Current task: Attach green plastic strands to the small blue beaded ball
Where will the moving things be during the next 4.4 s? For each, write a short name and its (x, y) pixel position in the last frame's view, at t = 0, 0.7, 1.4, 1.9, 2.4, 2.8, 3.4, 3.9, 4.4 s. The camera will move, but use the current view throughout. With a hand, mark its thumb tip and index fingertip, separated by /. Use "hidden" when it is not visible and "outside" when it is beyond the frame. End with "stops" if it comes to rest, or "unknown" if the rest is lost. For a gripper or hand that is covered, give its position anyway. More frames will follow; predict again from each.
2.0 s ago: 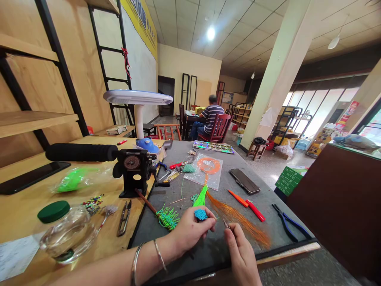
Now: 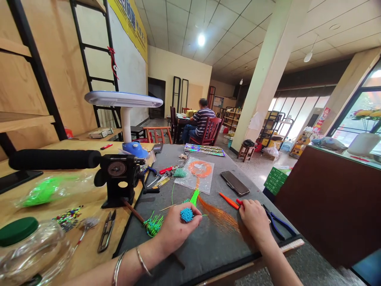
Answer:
silver metal snips: (251, 206) (258, 210) stops
red lighter: (240, 203) (215, 226) (214, 227) (214, 227) (244, 208) (248, 215) (253, 219) stops
blue beaded ball: (187, 215) (191, 220) (191, 222) (191, 222) (190, 224) (190, 224) stops
single green plastic strand: (205, 215) (207, 217) (207, 218) (207, 219) (209, 222) (207, 220) (201, 222) (204, 225) (204, 225)
left hand: (201, 216)/(200, 220) (203, 219)/(204, 222) (203, 220)/(204, 223) (202, 220)/(204, 224) (204, 223)/(204, 227) (204, 222)/(204, 223) (202, 224)/(202, 219) stops
right hand: (244, 205)/(243, 209) (215, 209)/(210, 234) (213, 211)/(209, 236) (212, 211)/(209, 236) (245, 207)/(242, 212) (242, 213)/(244, 210) (208, 223)/(200, 220) (212, 226)/(207, 226) (208, 229)/(204, 229)

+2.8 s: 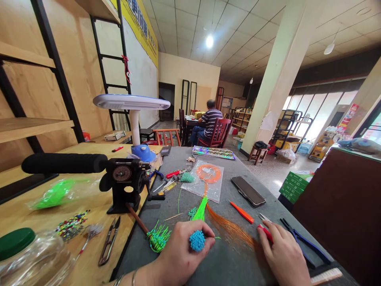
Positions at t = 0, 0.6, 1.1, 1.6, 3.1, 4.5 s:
red lighter: (266, 233) (273, 239) stops
blue beaded ball: (197, 241) (200, 239) (199, 238) (199, 237) (199, 240) (175, 257)
single green plastic strand: (217, 238) (210, 239) (214, 242) (213, 242) (211, 248) (192, 265)
left hand: (213, 240)/(214, 241) (211, 242)/(211, 235) (213, 248)/(214, 242) (213, 245)/(212, 244) (210, 252)/(209, 252) (187, 274)/(183, 262)
right hand: (259, 229)/(260, 224) (219, 242)/(209, 236) (223, 243)/(217, 243) (219, 247)/(214, 247) (218, 251)/(214, 253) (199, 260)/(196, 258)

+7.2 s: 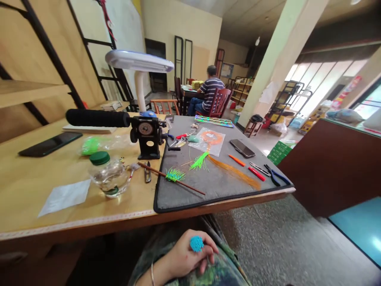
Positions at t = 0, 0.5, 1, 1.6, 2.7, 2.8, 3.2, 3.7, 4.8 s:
blue beaded ball: (196, 244) (183, 255) (193, 164) (198, 157) (191, 182) (191, 183) (190, 177) (185, 188) (176, 205)
bundle of green plastic strands: (199, 160) (199, 160) (199, 160) (202, 163) (210, 159) (212, 160) (209, 178) (202, 181) (202, 181)
left hand: (214, 247)/(214, 253) (208, 253)/(202, 256) (199, 167)/(199, 169) (196, 162)/(199, 163) (189, 183)/(192, 184) (188, 183)/(192, 184) (190, 178)/(196, 178) (192, 185)/(195, 188) (194, 209)/(191, 205)

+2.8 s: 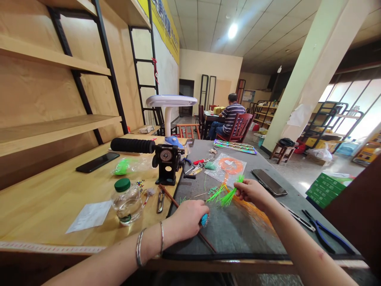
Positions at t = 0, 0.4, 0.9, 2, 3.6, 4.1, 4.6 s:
red lighter: (293, 224) (293, 224) (293, 224) (293, 224) outside outside outside
blue beaded ball: (204, 220) (203, 214) (196, 228) (182, 252) outside outside outside
bundle of green plastic strands: (230, 195) (224, 219) (216, 222) stops
single green plastic strand: hidden hidden (206, 240) (205, 242) (202, 258) stops
left hand: (201, 220)/(204, 222) (202, 215)/(209, 216) (204, 226)/(207, 231) (203, 265)/(201, 255) (208, 284)/outside (212, 285)/outside outside
right hand: (233, 184)/(238, 190) (223, 204)/(229, 208) (226, 208)/(229, 211) outside (220, 281)/outside (218, 282)/outside (217, 281)/outside

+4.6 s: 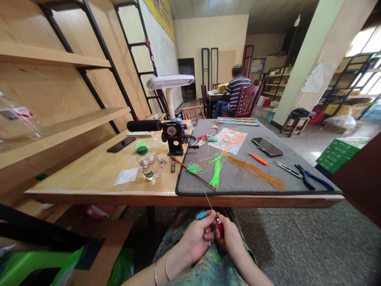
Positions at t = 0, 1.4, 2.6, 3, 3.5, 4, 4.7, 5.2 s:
red lighter: (220, 228) (220, 228) (220, 228) (220, 228) (222, 229) (228, 227) (228, 224) (229, 223)
right hand: (220, 213)/(217, 234) (220, 212)/(218, 234) (220, 212)/(217, 234) (220, 213)/(217, 234) (222, 210)/(218, 234) (229, 212)/(219, 230) (216, 220)/(216, 220) (218, 218)/(220, 225)

